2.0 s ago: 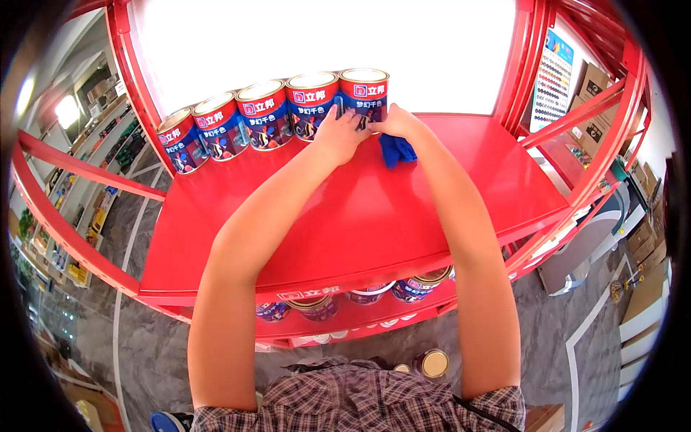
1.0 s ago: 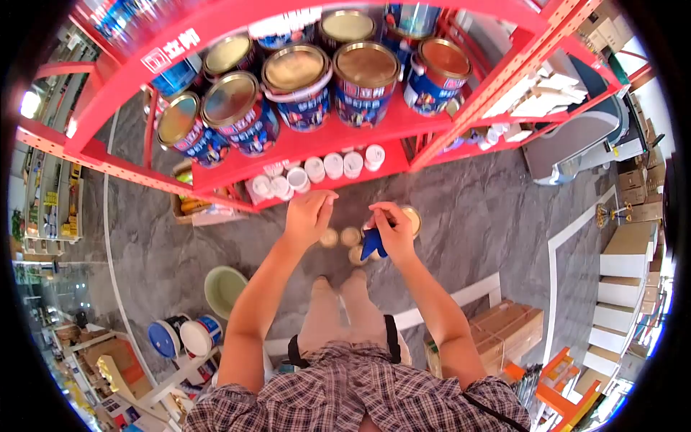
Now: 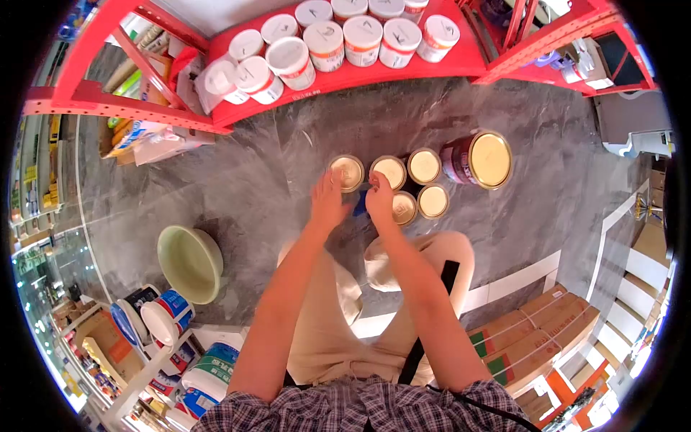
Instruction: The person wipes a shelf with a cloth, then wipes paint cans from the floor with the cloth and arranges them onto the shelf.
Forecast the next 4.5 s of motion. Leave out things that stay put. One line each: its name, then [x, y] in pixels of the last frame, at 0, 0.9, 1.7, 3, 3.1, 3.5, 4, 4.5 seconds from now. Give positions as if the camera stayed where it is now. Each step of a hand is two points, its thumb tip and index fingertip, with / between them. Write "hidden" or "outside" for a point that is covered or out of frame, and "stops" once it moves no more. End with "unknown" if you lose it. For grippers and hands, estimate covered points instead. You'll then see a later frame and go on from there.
left hand: [349, 203]/[337, 169] [357, 188]/[348, 152] unknown

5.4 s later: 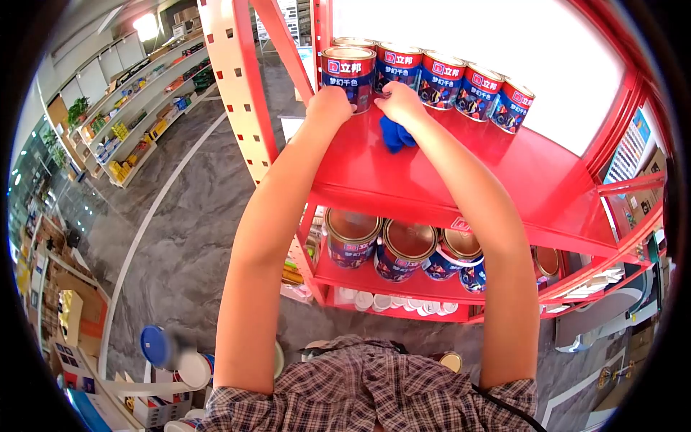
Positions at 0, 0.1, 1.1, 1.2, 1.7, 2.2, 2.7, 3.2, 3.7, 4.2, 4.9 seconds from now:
blue cloth: [395, 135] [410, 154] [462, 359] [463, 378] [438, 419] [400, 399] [392, 387] [392, 392] [433, 413] [497, 426] [516, 406]
small red and blue paint can: [398, 379] [398, 379] [398, 379] [398, 379] [398, 379] [398, 379] [398, 377] [401, 382] [446, 387] [520, 404] [525, 383]
left hand: [357, 109]/[335, 98] [365, 121]/[347, 121] [458, 358]/[462, 352] [459, 374]/[463, 368] [426, 382]/[428, 380] [399, 375]/[398, 369] [398, 374]/[392, 367] [396, 379]/[397, 374] [438, 387]/[442, 377] [507, 398]/[520, 376] [502, 392]/[520, 327]
right hand: [375, 102]/[385, 90] [384, 118]/[391, 110] [462, 355]/[468, 348] [463, 375]/[473, 367] [440, 419]/[447, 410] [409, 393]/[412, 391] [397, 382]/[400, 378] [399, 386]/[406, 385] [440, 402]/[457, 388] [503, 412]/[529, 392] [509, 399]/[543, 344]

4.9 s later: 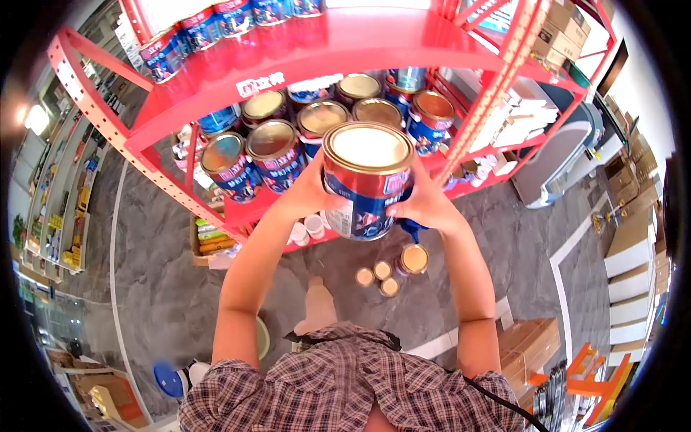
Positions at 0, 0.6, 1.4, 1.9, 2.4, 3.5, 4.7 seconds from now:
blue cloth: [411, 228] [258, 49] [219, 54] [221, 55] [239, 65] [432, 268] [369, 291]
small red and blue paint can: [367, 179] [239, 17] [197, 37] stops
left hand: [352, 206]/[343, 134] [206, 23]/[201, 14] [170, 67]/[179, 48] [179, 72]/[190, 50] [191, 68]/[195, 59] [400, 228]/[398, 227] [364, 272]/[358, 269]
right hand: [381, 217]/[395, 142] [222, 28]/outside [189, 46]/[209, 26] [188, 46]/[217, 26] [206, 52]/[222, 49] [437, 252]/[439, 239] [368, 283]/[372, 275]

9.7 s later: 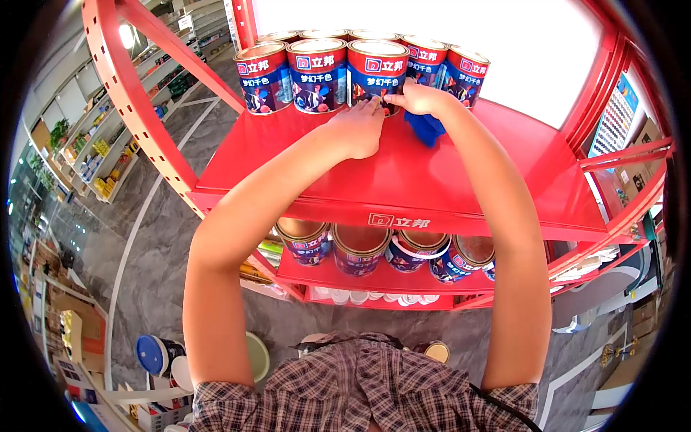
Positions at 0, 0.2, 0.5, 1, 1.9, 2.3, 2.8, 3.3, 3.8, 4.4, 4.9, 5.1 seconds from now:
blue cloth: [425, 127] [423, 129] [423, 144] [467, 269] [425, 390] [454, 410] [457, 420] [443, 416] [415, 387] [403, 367] [417, 371] [431, 378]
small red and blue paint can: [402, 354] [402, 354] [402, 354] [402, 354] [402, 354] [402, 354] [402, 354] [402, 354] [402, 354] [402, 353] [420, 353] [436, 362]
left hand: [370, 132]/[379, 109] [369, 133]/[381, 110] [369, 133]/[375, 113] [442, 234]/[435, 224] [434, 376]/[432, 372] [446, 388]/[447, 379] [455, 418]/[456, 412] [435, 417]/[443, 413] [400, 366]/[402, 361] [400, 352]/[396, 348] [415, 352]/[416, 344] [432, 358]/[430, 350]
right hand: [384, 97]/[395, 85] [379, 97]/[400, 82] [398, 108]/[411, 102] [453, 218]/[447, 213] [422, 395]/[434, 381] [449, 412]/[458, 404] [461, 423]/[475, 416] [453, 408]/[449, 408] [420, 383]/[424, 380] [404, 359]/[411, 352] [420, 365]/[432, 353] [425, 379]/[448, 362]

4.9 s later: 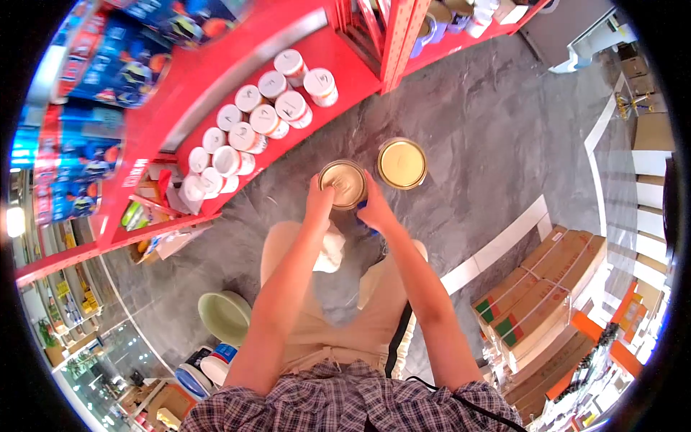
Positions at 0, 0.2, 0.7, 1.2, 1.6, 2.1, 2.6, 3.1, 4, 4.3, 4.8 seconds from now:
blue cloth: [364, 219] [347, 255] hidden hidden hidden hidden hidden hidden hidden hidden [455, 310]
small red and blue paint can: [342, 185] [319, 209] hidden hidden hidden hidden hidden hidden hidden hidden hidden
left hand: [330, 189]/[327, 173] [298, 206]/[291, 183] unknown
right hand: [362, 205]/[366, 170] [332, 263]/[363, 185] unknown

